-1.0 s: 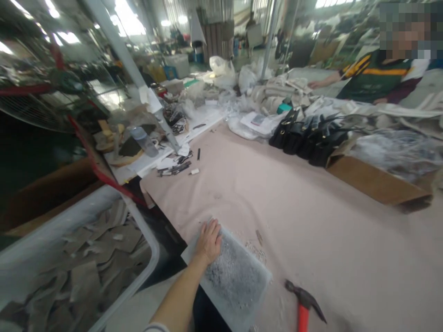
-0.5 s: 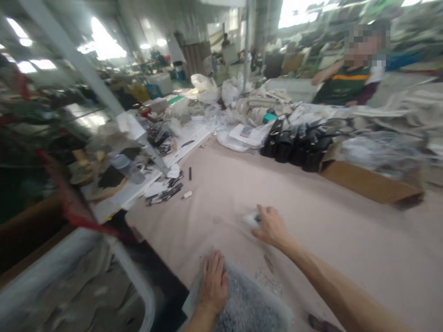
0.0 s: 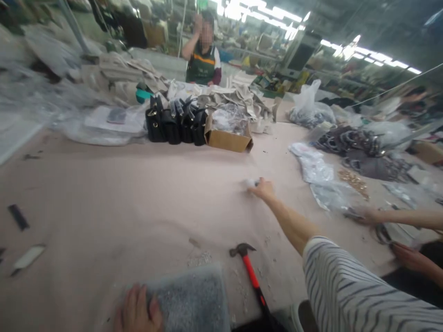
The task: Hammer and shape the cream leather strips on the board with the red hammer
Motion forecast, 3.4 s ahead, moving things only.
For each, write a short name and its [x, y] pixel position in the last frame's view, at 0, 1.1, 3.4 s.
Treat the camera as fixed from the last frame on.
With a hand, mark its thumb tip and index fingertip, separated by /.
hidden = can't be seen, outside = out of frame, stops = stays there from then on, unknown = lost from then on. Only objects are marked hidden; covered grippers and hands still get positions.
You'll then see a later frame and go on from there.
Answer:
red-handled claw hammer: [249, 269] outside outside
worn gray-white hammering board: [183, 304] [183, 304] [84, 256]
small white block with dark center: [251, 185] [294, 207] hidden
left hand: [154, 297]/[144, 285] [228, 312]/[224, 310] outside
right hand: [250, 188]/[257, 185] outside [109, 252]/[105, 248]

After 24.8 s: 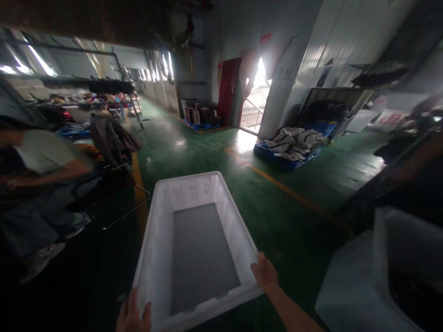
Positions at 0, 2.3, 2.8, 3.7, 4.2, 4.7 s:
empty white plastic bin: [197, 249] hidden [165, 106] [159, 99] [157, 97] [154, 95]

